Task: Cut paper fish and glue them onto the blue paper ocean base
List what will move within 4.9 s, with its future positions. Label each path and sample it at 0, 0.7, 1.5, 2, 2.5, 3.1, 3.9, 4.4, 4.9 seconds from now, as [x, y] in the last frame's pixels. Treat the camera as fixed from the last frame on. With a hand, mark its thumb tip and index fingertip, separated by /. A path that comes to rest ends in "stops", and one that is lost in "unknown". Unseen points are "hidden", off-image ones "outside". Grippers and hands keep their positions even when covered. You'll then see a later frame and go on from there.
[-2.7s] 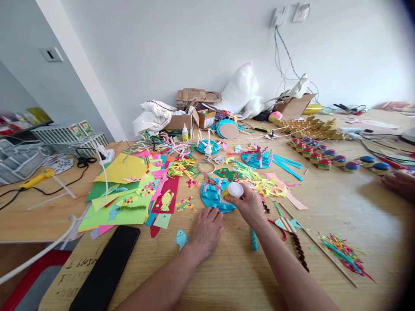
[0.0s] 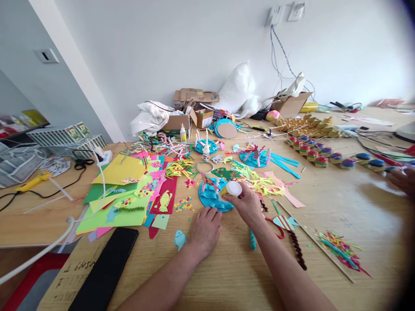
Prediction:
clear glue bottle with yellow label: [231, 189] [232, 190] [232, 189] [237, 187] [254, 186] [256, 198] [235, 198] [233, 198] [231, 198]
left hand: [219, 226]/[222, 213] [219, 226]/[221, 213] [219, 226]/[222, 214] [218, 226]/[222, 214] [215, 222]/[221, 215] [208, 220]/[218, 216] [211, 222]/[220, 216] stops
right hand: [226, 194]/[230, 190] [225, 195]/[229, 192] [225, 194]/[230, 191] [227, 193]/[234, 187] [242, 190]/[246, 183] [249, 199]/[253, 191] [227, 204]/[232, 198] [225, 202]/[231, 197] [226, 203]/[229, 199]

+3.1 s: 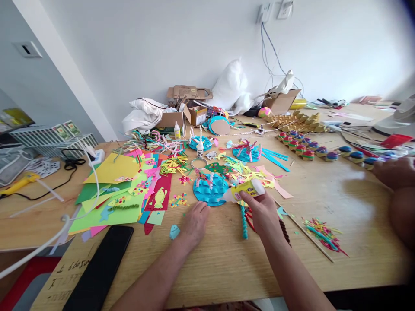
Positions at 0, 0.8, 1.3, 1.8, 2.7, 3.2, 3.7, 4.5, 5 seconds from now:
clear glue bottle with yellow label: [246, 190] [227, 191] [225, 191] [223, 191] [221, 192] [223, 192] [225, 189] [238, 187] [240, 196]
left hand: [202, 214]/[212, 210] [205, 215]/[214, 210] [206, 216]/[214, 210] [206, 216]/[214, 210] [207, 215]/[214, 211] [206, 216]/[215, 211] [206, 216]/[215, 211] [205, 217]/[215, 212] [233, 227]/[230, 204]
right hand: [240, 191]/[244, 184] [220, 197]/[225, 191] [218, 196]/[224, 191] [219, 197]/[222, 193] [218, 196]/[223, 196] [219, 195]/[223, 194] [219, 196]/[224, 192] [228, 192]/[234, 183] [247, 192]/[244, 191]

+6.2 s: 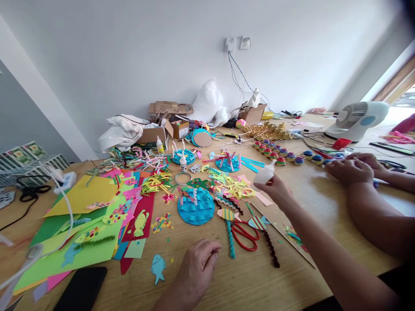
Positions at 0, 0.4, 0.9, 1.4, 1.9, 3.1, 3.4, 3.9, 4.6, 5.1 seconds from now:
clear glue bottle with yellow label: [265, 175] [272, 182] [271, 180] [266, 185] [260, 192] stops
yellow striped paper fish on teal stem: [228, 221] [228, 221] [228, 221] [228, 221] [227, 225] [207, 230] [206, 222] [207, 197] [198, 197] [199, 197]
left hand: [214, 253]/[224, 252] [210, 252]/[218, 252] [208, 254]/[217, 255] [202, 252]/[211, 251] [203, 252]/[212, 252] [216, 234]/[215, 235] [210, 225]/[211, 224] [193, 222]/[198, 218] [190, 226]/[198, 220] [189, 226]/[198, 221]
right hand: [255, 184]/[260, 178] [263, 188]/[270, 184] [260, 188]/[267, 183] unknown

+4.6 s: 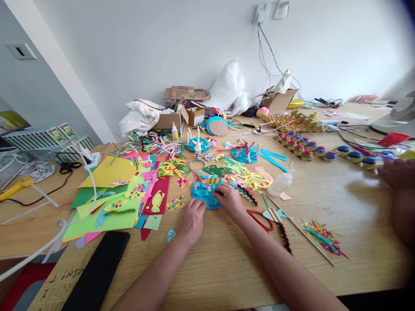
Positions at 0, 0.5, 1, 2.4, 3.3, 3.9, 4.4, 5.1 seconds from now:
blue red-striped paper fish on brown stem: [274, 215] [274, 215] [274, 215] [274, 215] [279, 186] [215, 188] [212, 191] [210, 192]
left hand: [203, 209]/[210, 205] [202, 210]/[210, 206] [201, 208]/[210, 202] [207, 198]/[215, 192] [207, 198]/[216, 192] [206, 199]/[216, 194] stops
right hand: [214, 193]/[214, 196] [213, 193]/[212, 196] [213, 194]/[212, 197] [270, 215]/[272, 220] [276, 207]/[275, 212] [216, 203]/[216, 203] [215, 204]/[212, 204] [214, 204]/[210, 204]

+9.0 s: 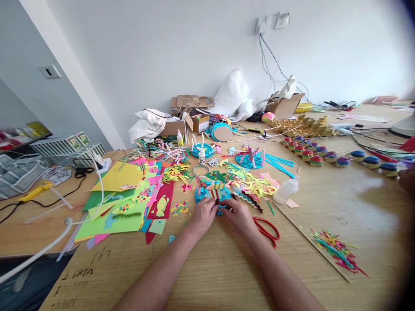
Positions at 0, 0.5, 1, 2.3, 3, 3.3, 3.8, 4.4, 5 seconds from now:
right hand: [221, 207]/[218, 206] [217, 202]/[217, 204] [217, 204]/[215, 204] [224, 202]/[210, 196] [230, 201]/[218, 195] [235, 207]/[228, 205] [226, 208]/[220, 207] [227, 204]/[223, 204] [226, 204]/[223, 204]

